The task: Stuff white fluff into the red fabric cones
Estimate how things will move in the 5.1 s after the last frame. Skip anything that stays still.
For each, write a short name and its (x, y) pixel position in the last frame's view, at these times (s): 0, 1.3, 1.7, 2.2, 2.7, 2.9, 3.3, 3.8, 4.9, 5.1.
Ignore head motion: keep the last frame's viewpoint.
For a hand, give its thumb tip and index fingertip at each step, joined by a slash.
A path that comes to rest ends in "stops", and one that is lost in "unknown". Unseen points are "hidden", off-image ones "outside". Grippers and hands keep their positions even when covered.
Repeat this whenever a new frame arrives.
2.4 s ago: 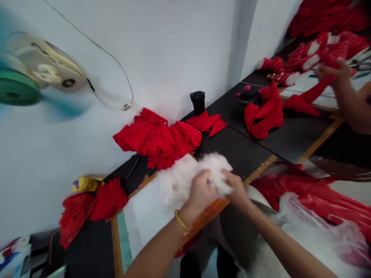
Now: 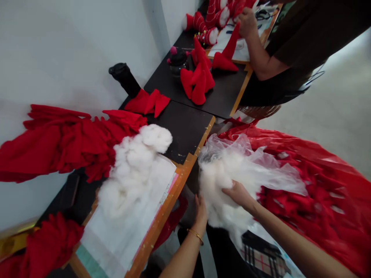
large clump of white fluff: (223, 192) (128, 183) stops
right hand: (223, 189)/(222, 187) (147, 245)/(150, 224) outside unknown

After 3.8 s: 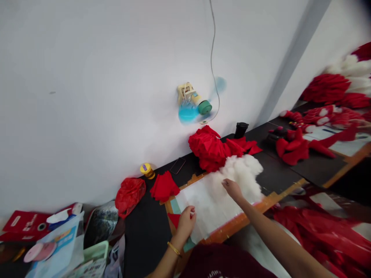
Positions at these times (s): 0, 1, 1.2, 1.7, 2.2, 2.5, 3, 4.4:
small tuft of white fluff: hidden hidden hidden (201, 213) (216, 195) (206, 198) hidden (201, 218)
left hand: (194, 214)/(195, 208) (186, 192)/(187, 197) (185, 199)/(186, 203) (200, 210)/(200, 215) unknown

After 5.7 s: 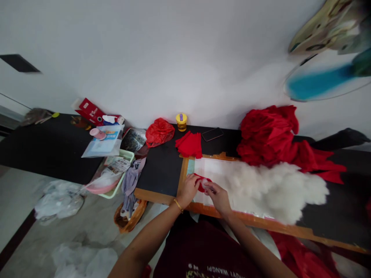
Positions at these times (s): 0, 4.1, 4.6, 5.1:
left hand: (199, 180)/(201, 179) (194, 155)/(190, 155) (199, 161)/(195, 159) (206, 167)/(204, 166)
right hand: (207, 187)/(204, 184) (193, 182)/(192, 172) (174, 177)/(169, 163) (177, 180)/(172, 168)

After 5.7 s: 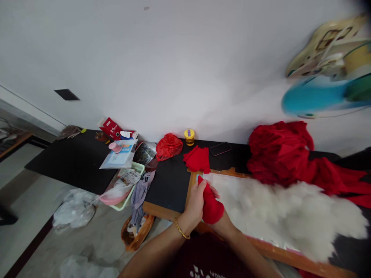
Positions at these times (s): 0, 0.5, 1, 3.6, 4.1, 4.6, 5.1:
red fabric cone: (210, 205) (208, 199) hidden (203, 190) stops
left hand: (208, 180)/(210, 185) (202, 179)/(204, 181) unknown

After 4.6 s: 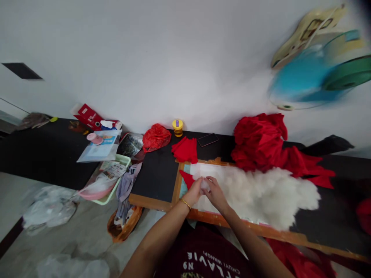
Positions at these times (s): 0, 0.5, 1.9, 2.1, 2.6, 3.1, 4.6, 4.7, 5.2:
wad of white fluff: (205, 186) (200, 180) (210, 185) (206, 177) (204, 176) (204, 176) (227, 191) (227, 190) (214, 181)
left hand: (205, 176)/(208, 178) (201, 186)/(200, 184) (212, 183)/(208, 179) (203, 175)/(199, 175) (203, 175)/(199, 175) (204, 173)/(201, 173) unknown
right hand: (206, 188)/(204, 180) (217, 183)/(213, 182) (215, 183)/(212, 181) (218, 183)/(215, 179) (219, 178)/(217, 180) (218, 177)/(216, 180) (235, 194)/(232, 188) (236, 194)/(233, 189) (221, 187)/(224, 176)

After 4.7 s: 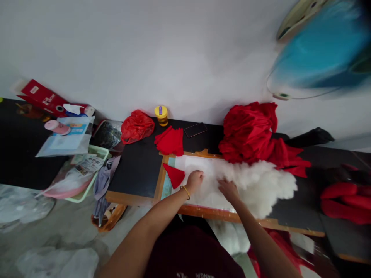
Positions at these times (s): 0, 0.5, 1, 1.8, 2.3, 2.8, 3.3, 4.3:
red fabric cone: (175, 175) (175, 175) (175, 175) (173, 174) (174, 175) (174, 179) (151, 184) (160, 195)
wad of white fluff: (211, 184) (199, 177) (199, 177) (205, 184) (181, 187) hidden hidden hidden
left hand: (202, 169)/(202, 169) (187, 181)/(186, 170) (194, 182)/(195, 181) (178, 184)/(179, 181) (178, 181)/(181, 179) (183, 194)/(189, 191) (154, 172)/(150, 158) (170, 190)/(161, 171)
right hand: (220, 187)/(217, 182) (205, 182)/(209, 170) (199, 182)/(206, 169) (203, 183)/(202, 181) (182, 187)/(182, 186) (180, 182)/(177, 181) (156, 179)/(157, 169) (162, 192)/(163, 183)

